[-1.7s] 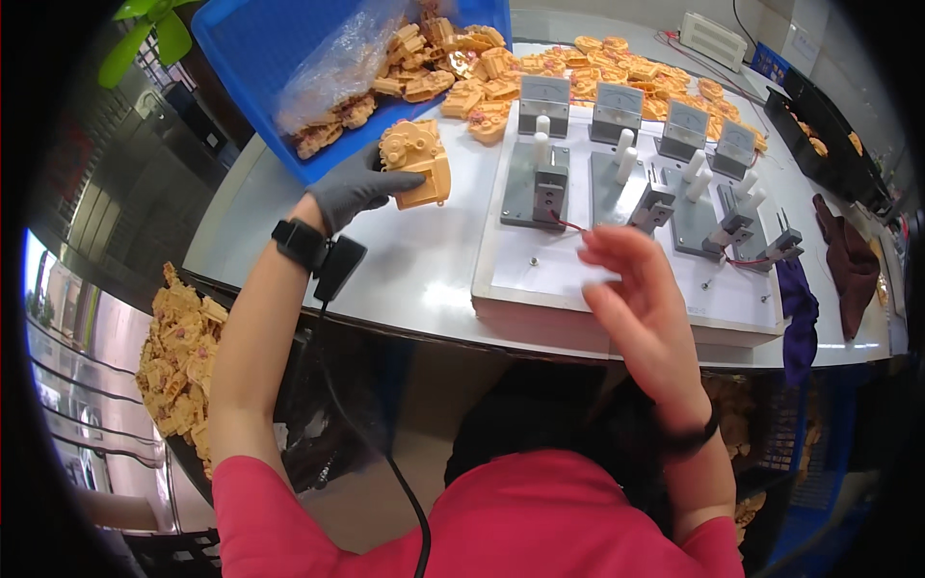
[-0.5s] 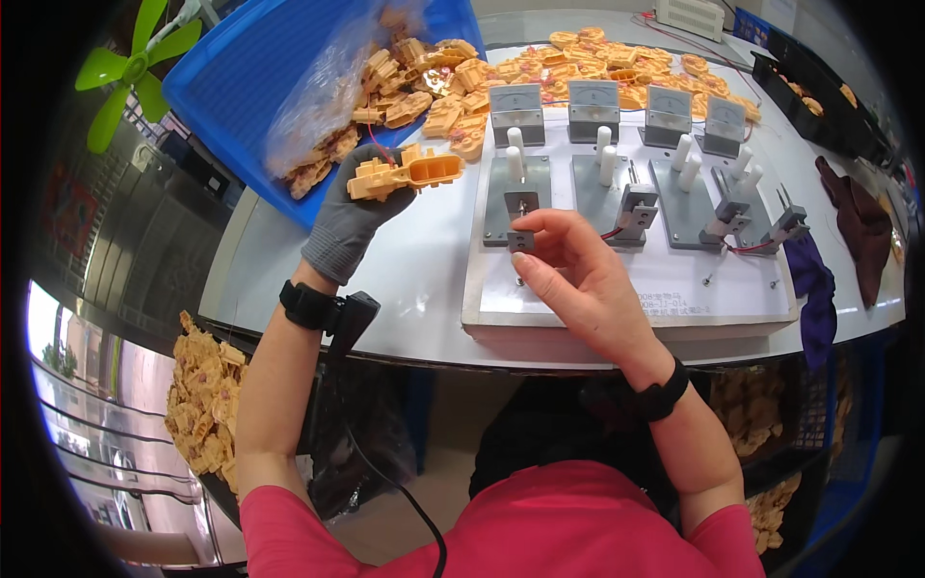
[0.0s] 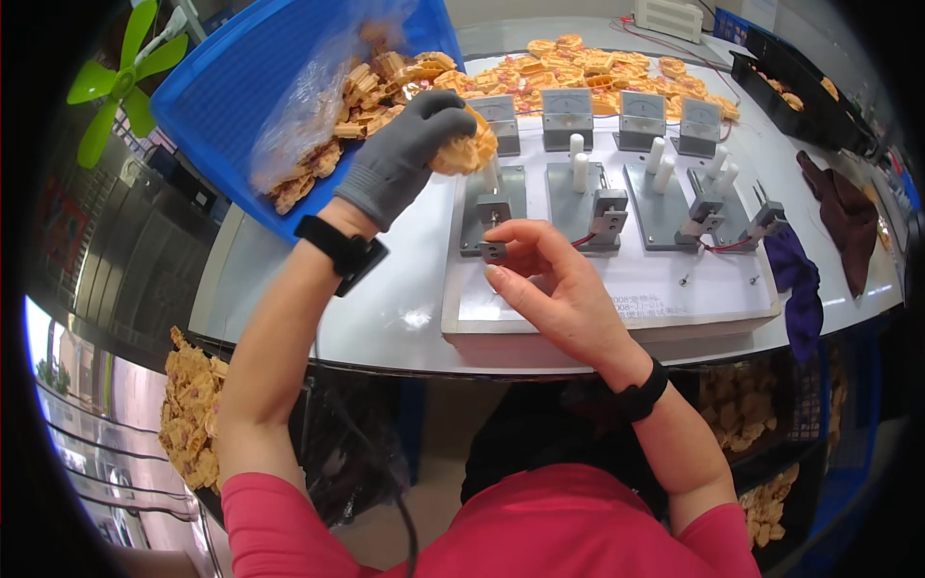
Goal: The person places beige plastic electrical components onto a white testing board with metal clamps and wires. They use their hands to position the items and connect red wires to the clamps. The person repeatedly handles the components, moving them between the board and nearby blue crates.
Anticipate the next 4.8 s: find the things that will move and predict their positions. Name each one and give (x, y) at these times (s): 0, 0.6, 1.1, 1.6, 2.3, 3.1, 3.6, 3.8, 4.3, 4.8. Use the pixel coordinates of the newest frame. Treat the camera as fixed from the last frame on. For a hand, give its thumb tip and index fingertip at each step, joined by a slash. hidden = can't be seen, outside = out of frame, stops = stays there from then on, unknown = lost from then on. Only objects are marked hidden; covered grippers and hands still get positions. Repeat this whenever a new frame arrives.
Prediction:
beige plastic gearbox component: (462, 144) (489, 183) (484, 172) stops
beige plastic gearbox component: (370, 179) (370, 179) (370, 179) (387, 180) (352, 225) (421, 167) (468, 136) (489, 125) (564, 128) (578, 146)
left hand: (443, 157)/(463, 133) (466, 195)/(522, 153) (360, 212)/(360, 164) (378, 211)/(369, 174) (345, 240)/(363, 219) (417, 218)/(402, 146) (442, 176)/(442, 121) (448, 154)/(464, 104) (523, 123)/(561, 110) (532, 193)/(609, 162)
right hand: (491, 281)/(491, 242) (490, 276)/(495, 234) (506, 301)/(506, 270) (511, 306)/(511, 283) (622, 236)/(634, 199) (603, 238)/(607, 208) (598, 240)/(603, 206) (596, 241)/(601, 206) (592, 245)/(595, 223) (587, 248)/(593, 228)

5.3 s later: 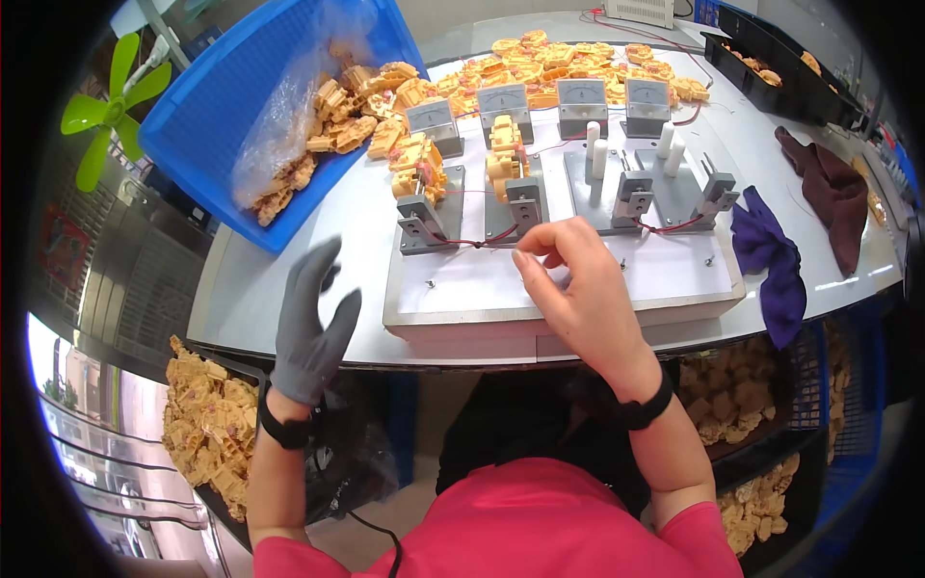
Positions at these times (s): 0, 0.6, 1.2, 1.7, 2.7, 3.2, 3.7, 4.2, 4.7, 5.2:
beige plastic gearbox component: (399, 156) (399, 156) (399, 156) (399, 156) (334, 165) (446, 136) (497, 114) (541, 97) (597, 114) (594, 133)
left hand: (353, 296)/(338, 241) (386, 314)/(382, 295) (389, 317)/(387, 297) (376, 209)/(377, 179) (335, 225)/(323, 178) (410, 221)/(403, 143) (437, 179)/(458, 122) (475, 139)/(513, 102) (539, 136)/(580, 107) (549, 146)/(588, 112)
right hand: (526, 261)/(533, 251) (544, 284)/(549, 277) (549, 291)/(550, 278) (549, 288)/(549, 273) (646, 223)/(657, 186) (628, 226)/(636, 191) (624, 235)/(634, 217) stops

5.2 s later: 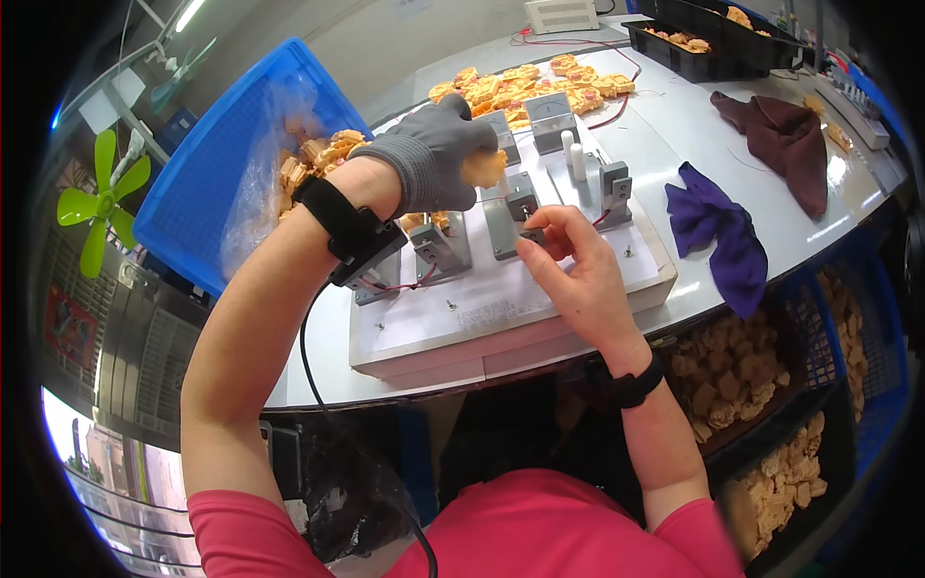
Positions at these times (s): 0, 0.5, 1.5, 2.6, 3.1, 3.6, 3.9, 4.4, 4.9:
beige plastic gearbox component: (487, 165) (510, 170) (499, 178) stops
left hand: (453, 188)/(485, 146) (495, 182)/(517, 143) (344, 368)/(331, 335) (343, 354)/(345, 333) (342, 352)/(348, 336) (343, 355)/(343, 332) (348, 358)/(344, 338) stops
right hand: (523, 249)/(532, 227) (523, 248)/(533, 228) (539, 246)/(548, 242) (538, 281)/(542, 281) (541, 279)/(542, 275) (542, 284)/(545, 278) (541, 281)/(544, 274) (553, 281)/(549, 271) (545, 282)/(547, 275)

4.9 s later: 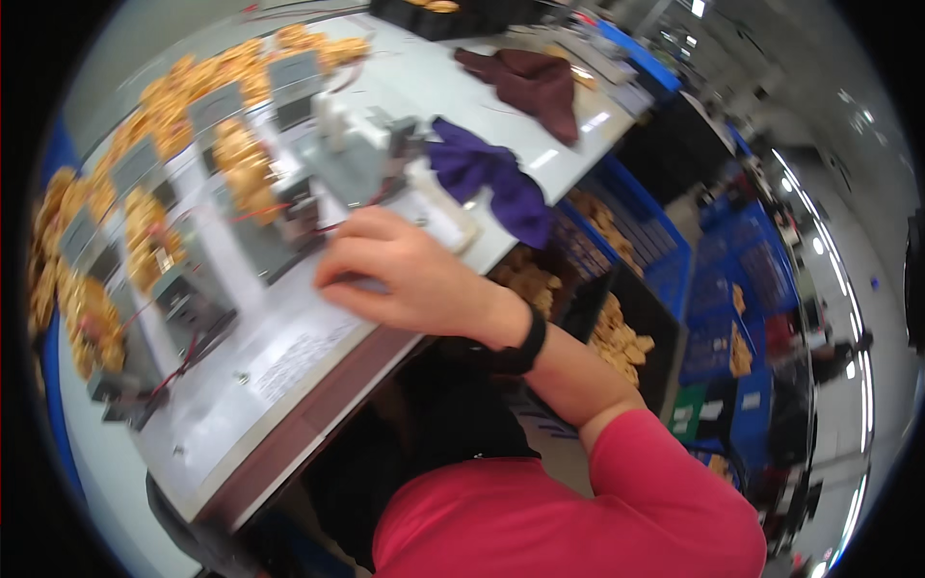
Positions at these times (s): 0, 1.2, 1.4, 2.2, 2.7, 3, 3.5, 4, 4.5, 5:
left hand: (175, 502)/(149, 470) (165, 482)/(139, 453) (165, 480)/(138, 450) (173, 496)/(159, 470) (176, 496)/(163, 468) (175, 493)/(165, 466) (177, 492)/(165, 465) (184, 501)/(171, 472) (195, 508)/(178, 482) (187, 517)/(170, 488)
right hand: (340, 292)/(339, 282) (323, 296)/(331, 293) (324, 295)/(332, 292) (347, 279)/(347, 273) (357, 282)/(349, 268) (359, 283)/(355, 270) (323, 322)/(301, 302) (287, 364)/(268, 360) (296, 376)/(267, 374) (273, 388)/(255, 374)

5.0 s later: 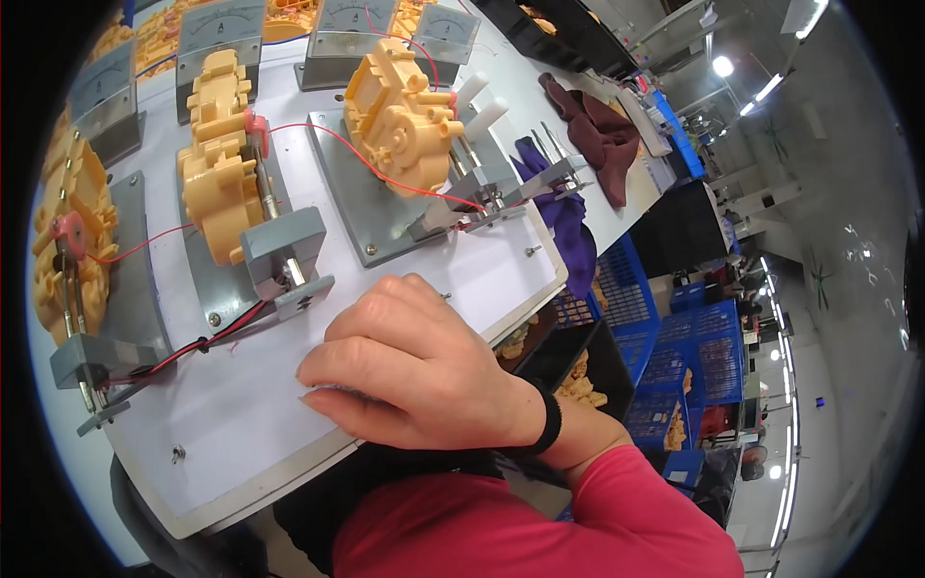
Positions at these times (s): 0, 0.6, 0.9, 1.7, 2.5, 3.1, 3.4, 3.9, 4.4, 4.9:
left hand: (144, 499)/(119, 449) (143, 490)/(126, 457) (181, 488)/(144, 454) (154, 462)/(140, 439) (158, 477)/(147, 456) (176, 482)/(162, 460) (210, 471)/(186, 455) (207, 460)/(184, 449) (190, 441)/(178, 438) unknown
right hand: (321, 391)/(315, 376) (336, 373)/(327, 351) (347, 363)/(345, 325) (320, 396)/(340, 366) (317, 393)/(327, 365) (325, 385)/(330, 363) (349, 380)/(343, 356) (350, 371)/(347, 350) (351, 357)/(346, 339) (167, 453)/(114, 342)

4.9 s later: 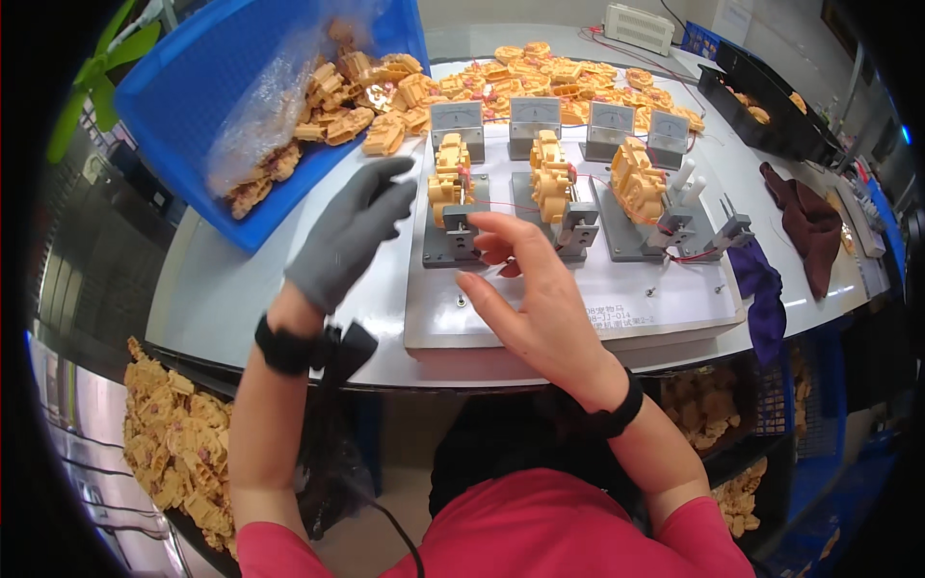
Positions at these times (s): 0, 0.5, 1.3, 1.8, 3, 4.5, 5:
beige plastic gearbox component: (449, 176) (446, 142) (392, 145) (452, 172) (438, 170) (438, 170) hidden
left hand: (409, 190)/(412, 170) (461, 162)/(433, 113) (402, 129)/(377, 103) (477, 161)/(459, 118) (416, 146)/(397, 141) unknown
right hand: (467, 283)/(481, 221) (443, 296)/(442, 249) (447, 298)/(451, 246) (439, 301)/(446, 243) (444, 304)/(448, 292) (405, 249)/(411, 220) (412, 252)/(407, 224)

